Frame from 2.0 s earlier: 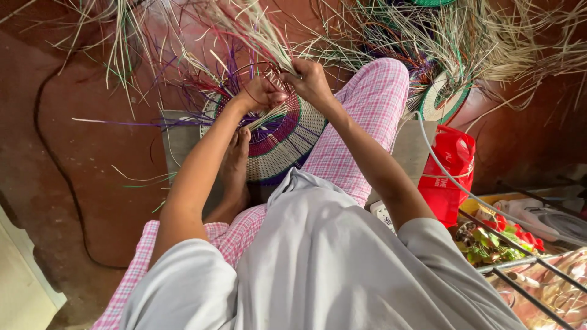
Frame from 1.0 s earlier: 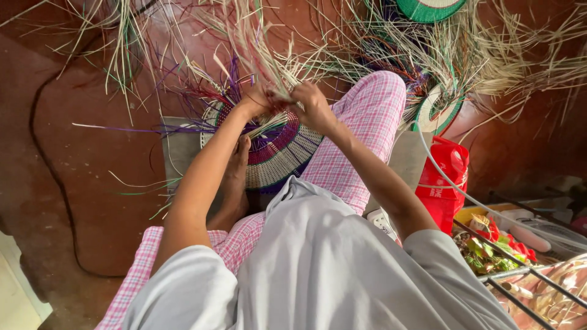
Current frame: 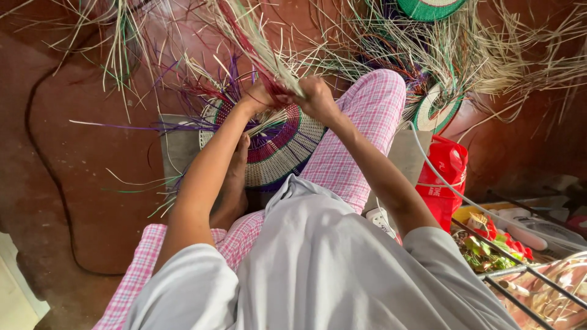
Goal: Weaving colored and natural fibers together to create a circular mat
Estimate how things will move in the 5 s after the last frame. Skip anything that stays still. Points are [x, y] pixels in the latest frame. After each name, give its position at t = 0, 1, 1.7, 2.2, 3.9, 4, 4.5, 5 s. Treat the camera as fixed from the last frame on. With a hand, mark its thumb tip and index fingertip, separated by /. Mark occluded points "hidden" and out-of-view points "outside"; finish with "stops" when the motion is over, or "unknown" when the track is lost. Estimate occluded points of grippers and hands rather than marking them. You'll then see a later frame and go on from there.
left hand: [293, 103]/[290, 94] [299, 102]/[295, 95] [298, 95]/[292, 93] [295, 97]/[297, 87] [303, 98]/[294, 85] [302, 93]/[282, 92] [304, 97]/[300, 86] [302, 99]/[299, 83]
right hand: [290, 97]/[298, 96] [287, 87]/[295, 84] [290, 76]/[294, 79] [300, 77]/[301, 83] [299, 74]/[301, 78] [301, 75]/[304, 78] [294, 82]/[303, 81] [323, 79]/[314, 91]

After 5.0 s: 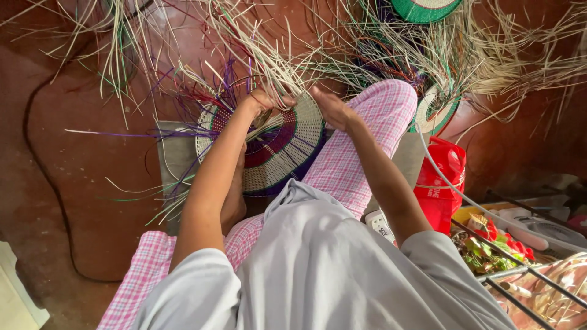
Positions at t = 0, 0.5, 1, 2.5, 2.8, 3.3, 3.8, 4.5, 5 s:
bundle of natural and red fibers: [269, 66] [265, 63] [266, 64] [268, 65] [268, 69] [267, 67] [265, 63] [268, 60] [281, 76]
left hand: [298, 104]/[294, 88] [303, 102]/[293, 96] [294, 97]/[290, 90] [304, 93]/[297, 80] [304, 90]/[296, 77] [303, 91]/[296, 76] [302, 90]/[295, 74] [288, 69]/[277, 74] [244, 38]/[247, 51]
right hand: [317, 83]/[309, 96] [305, 84]/[305, 79] [291, 101]/[299, 96] [298, 91]/[303, 92] [298, 96]/[303, 97] [295, 83]/[294, 80] [289, 74]/[287, 70] [291, 82]/[291, 60] [313, 127]/[322, 125]

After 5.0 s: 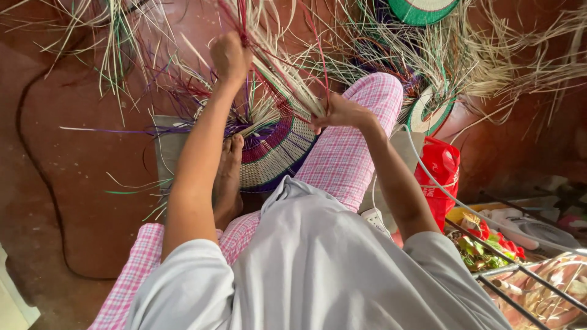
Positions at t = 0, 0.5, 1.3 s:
bundle of natural and red fibers: [280, 73] [316, 49] [412, 64]
left hand: [243, 35]/[246, 48] [241, 14]/[244, 17] unknown
right hand: [310, 124]/[320, 122] [346, 108]/[341, 118] [397, 81]/[384, 102]

